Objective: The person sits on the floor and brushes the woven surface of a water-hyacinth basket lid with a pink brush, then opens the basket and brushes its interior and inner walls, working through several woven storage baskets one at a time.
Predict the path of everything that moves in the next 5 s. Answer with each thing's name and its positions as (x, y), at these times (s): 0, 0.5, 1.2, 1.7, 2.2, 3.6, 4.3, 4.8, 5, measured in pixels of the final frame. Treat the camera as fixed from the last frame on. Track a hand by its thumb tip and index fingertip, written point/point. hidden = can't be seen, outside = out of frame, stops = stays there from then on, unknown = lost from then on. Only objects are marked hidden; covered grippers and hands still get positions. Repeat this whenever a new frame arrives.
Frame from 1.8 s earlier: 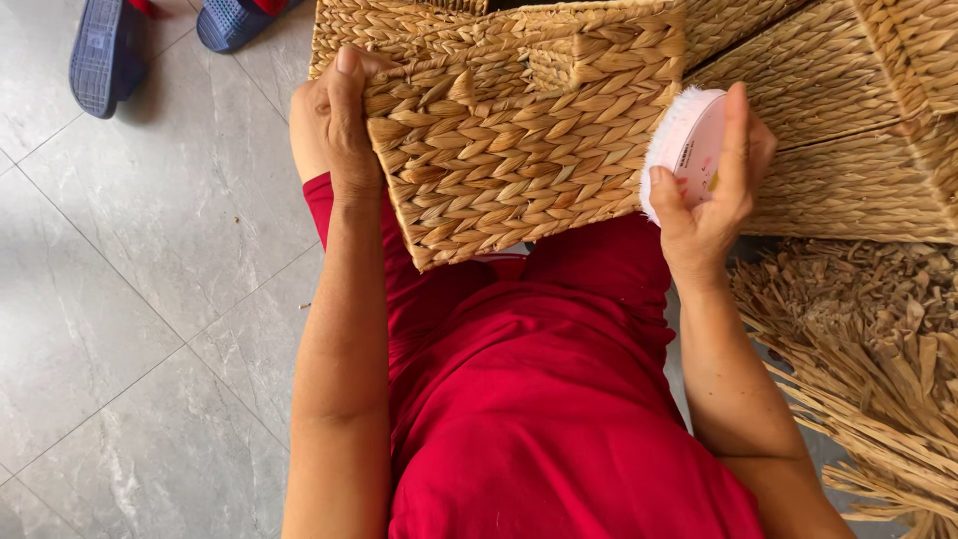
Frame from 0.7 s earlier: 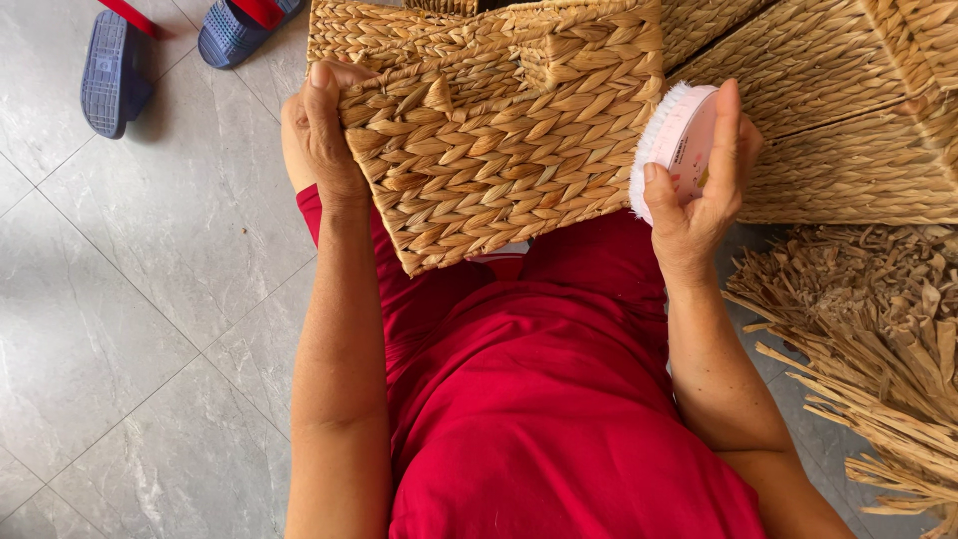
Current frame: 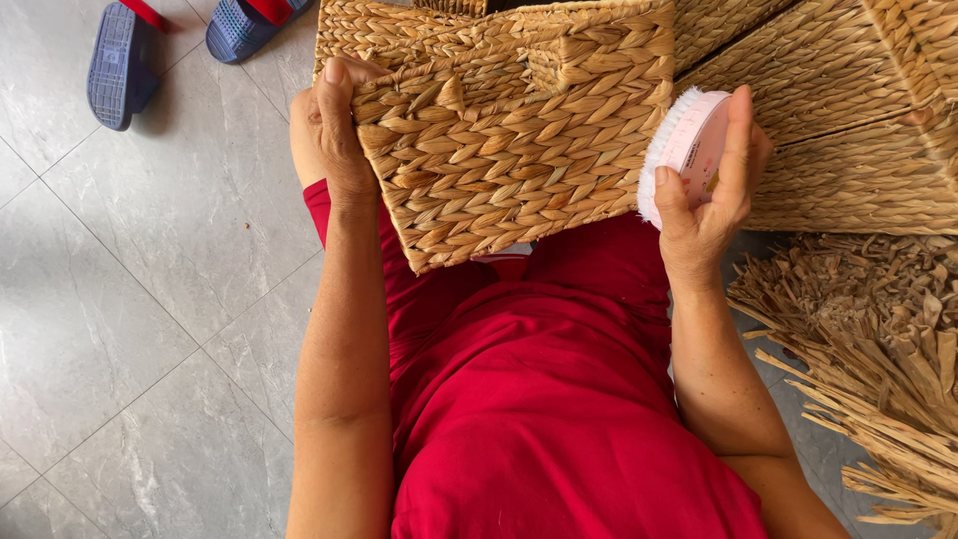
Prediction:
pink scrub brush: (686, 154) (695, 148) (685, 152) (492, 191) (578, 108) (671, 96) (552, 182) (421, 231) (379, 254)
left hand: (326, 67)/(378, 93) (336, 58)/(388, 83) (331, 63)/(380, 88) (315, 70)/(374, 97) (312, 74)/(363, 100) (328, 43)/(371, 70) (328, 66)/(377, 87) (303, 44)/(360, 69) (310, 54)/(360, 84)
right hand: (659, 167)/(742, 105) (670, 163)/(750, 101) (663, 161)/(741, 101) (470, 229)/(490, 151) (539, 135)/(607, 58) (631, 114)/(724, 16) (539, 211)/(562, 137) (422, 258)/(398, 198) (390, 295)/(356, 239)

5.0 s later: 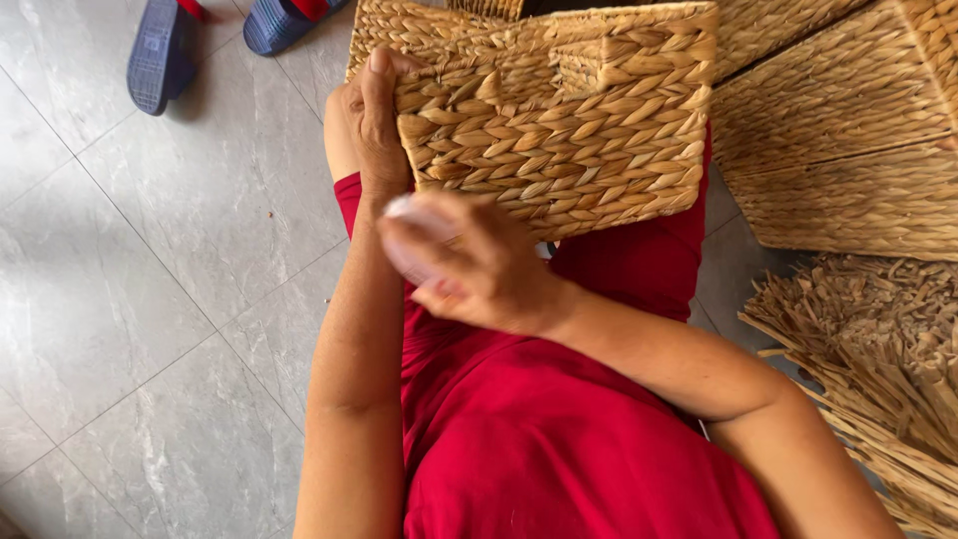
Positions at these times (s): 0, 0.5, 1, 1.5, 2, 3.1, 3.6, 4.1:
woven water-hyacinth basket: (554, 127) (557, 136) (549, 128) (553, 126) (560, 136) (551, 139) (492, 154) (645, 90)
pink scrub brush: (422, 247) (606, 166) (594, 152) (439, 195) (710, 143) (706, 186) (740, 191) (923, 142)
left hand: (371, 55)/(411, 84) (378, 61)/(423, 84) (377, 55)/(420, 76) (363, 52)/(407, 77) (381, 54)/(425, 79) (712, 17)/(659, 37) outside outside/(305, 16)
right hand: (427, 286)/(404, 231) (570, 188)/(620, 115) (571, 179)/(612, 101) (425, 226)/(426, 151) (661, 157)/(744, 87) (689, 193)/(762, 126) (773, 182)/(791, 128) outside

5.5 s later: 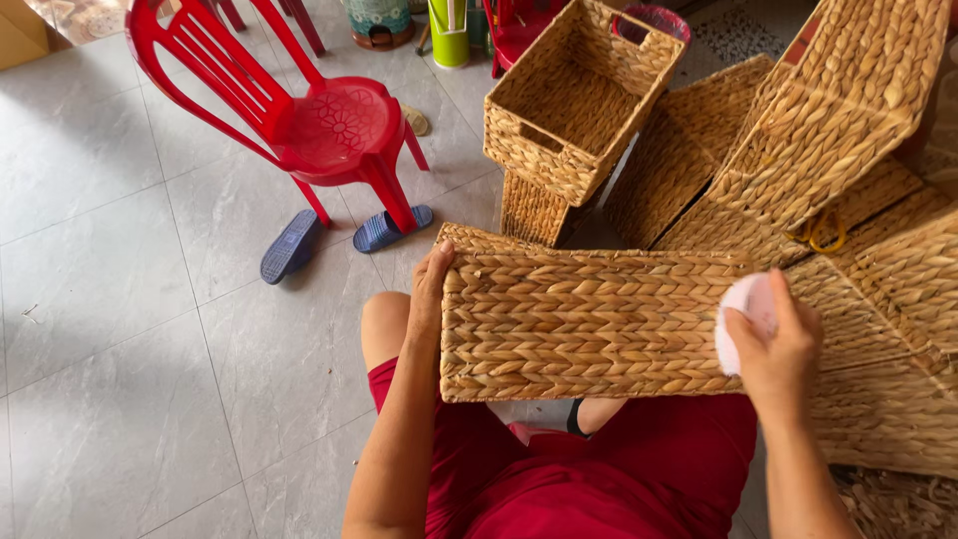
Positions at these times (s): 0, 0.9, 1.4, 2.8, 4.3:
pink scrub brush: (747, 319) (753, 312) (497, 311) (654, 353) (779, 304)
left hand: (445, 246)/(463, 255) (445, 244)/(467, 250) (438, 254)/(457, 263) (434, 253)/(459, 263) (435, 267)/(459, 276)
right hand: (723, 315)/(763, 273) (723, 302)/(763, 263) (491, 330)/(504, 274) (638, 374)/(673, 319) (767, 311)/(798, 257)

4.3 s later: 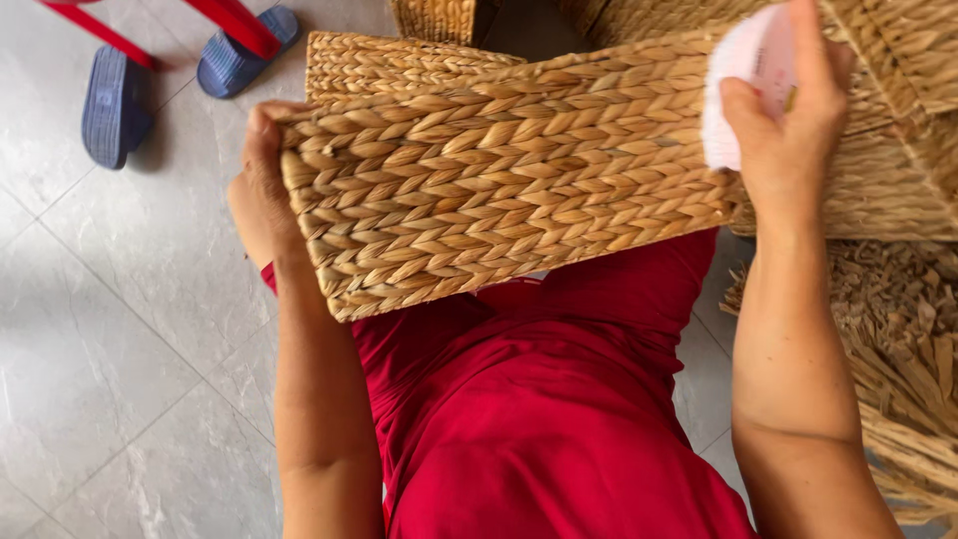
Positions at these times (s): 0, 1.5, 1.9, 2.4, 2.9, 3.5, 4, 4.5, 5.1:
woven water-hyacinth basket: (516, 180) (521, 154) (519, 149) (522, 135) (526, 147) (524, 147) (531, 146) (524, 160) (526, 151)
pink scrub brush: (753, 82) (399, 236) (695, 146) (424, 226) (577, 177) (709, 144) (428, 252) (609, 173) (472, 236)
left hand: (254, 119)/(309, 122) (244, 109)/(301, 112) (265, 97)/(303, 97) (351, 68)/(336, 60) (377, 85)/(337, 70) (371, 91)/(331, 68) (360, 105)/(336, 72) stops
right hand: (734, 95)/(794, 1) (395, 270)/(373, 192) (662, 155)/(718, 74) (421, 264)/(405, 181) (556, 203)/(582, 123) (673, 158)/(724, 76) (439, 276)/(422, 209) (582, 199)/(626, 128) (452, 269)/(454, 189)

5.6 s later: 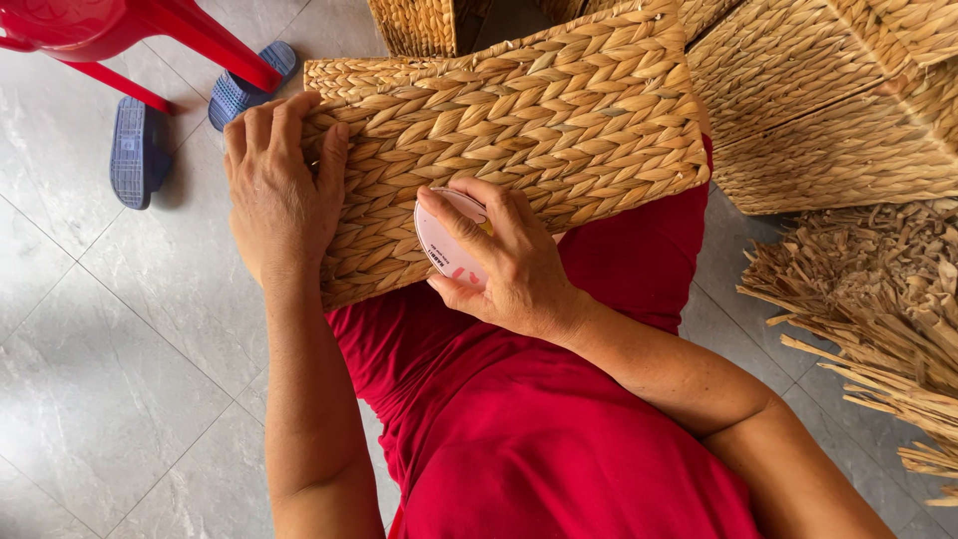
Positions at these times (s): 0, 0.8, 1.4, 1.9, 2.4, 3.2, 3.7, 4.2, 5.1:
pink scrub brush: (452, 237) (454, 226) (455, 218) (452, 218) (447, 195) (398, 159) (691, 47) (392, 165) (381, 201)
left hand: (342, 127)/(309, 101) (348, 118)/(311, 88) stops
right hand: (440, 271)/(427, 192) (440, 265)/(431, 183) (444, 255)/(431, 173) (439, 255)/(426, 173) (441, 232)/(428, 147) (400, 191)/(381, 99) (661, 63)/outside (395, 204)/(372, 112) (386, 232)/(360, 150)

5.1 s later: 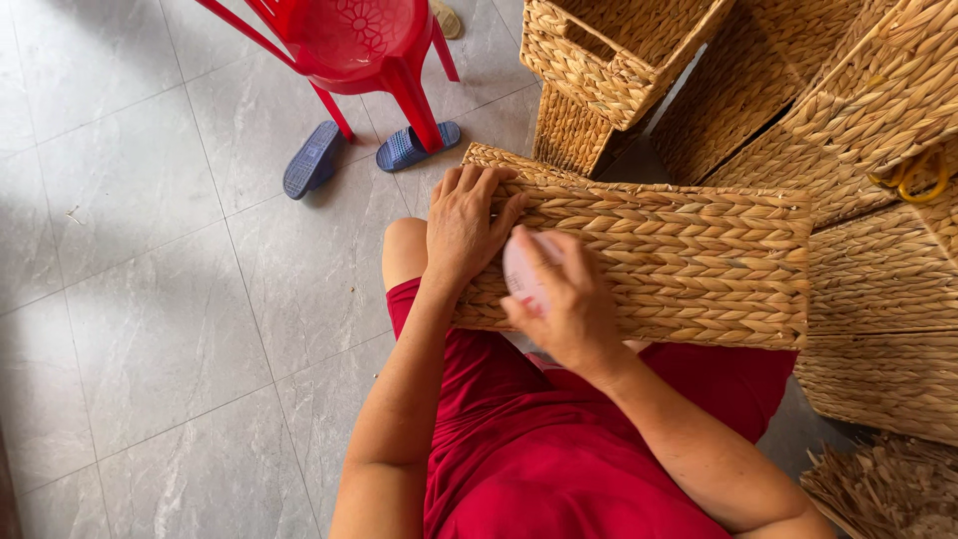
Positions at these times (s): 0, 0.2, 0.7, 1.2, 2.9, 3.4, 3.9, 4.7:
woven water-hyacinth basket: (632, 262) (637, 258) (633, 263) (628, 257) (669, 283) (651, 281) (667, 308) (672, 305)
pink scrub brush: (528, 269) (560, 267) (807, 298) (821, 307) (936, 318) (926, 261) (562, 241) (586, 217)
left hand: (525, 197)/(510, 173) (523, 198)/(509, 172) (530, 199)/(514, 171) (507, 202)/(504, 173) (469, 172)/(493, 141) (522, 136)/(518, 131) (516, 144)/(526, 137) (493, 134)/(519, 141)
right hand: (518, 294)/(534, 228) (542, 296)/(565, 229) (785, 302)/(851, 266) (827, 300)/(882, 260) outside outside (553, 276)/(585, 224) (553, 236)/(612, 180)

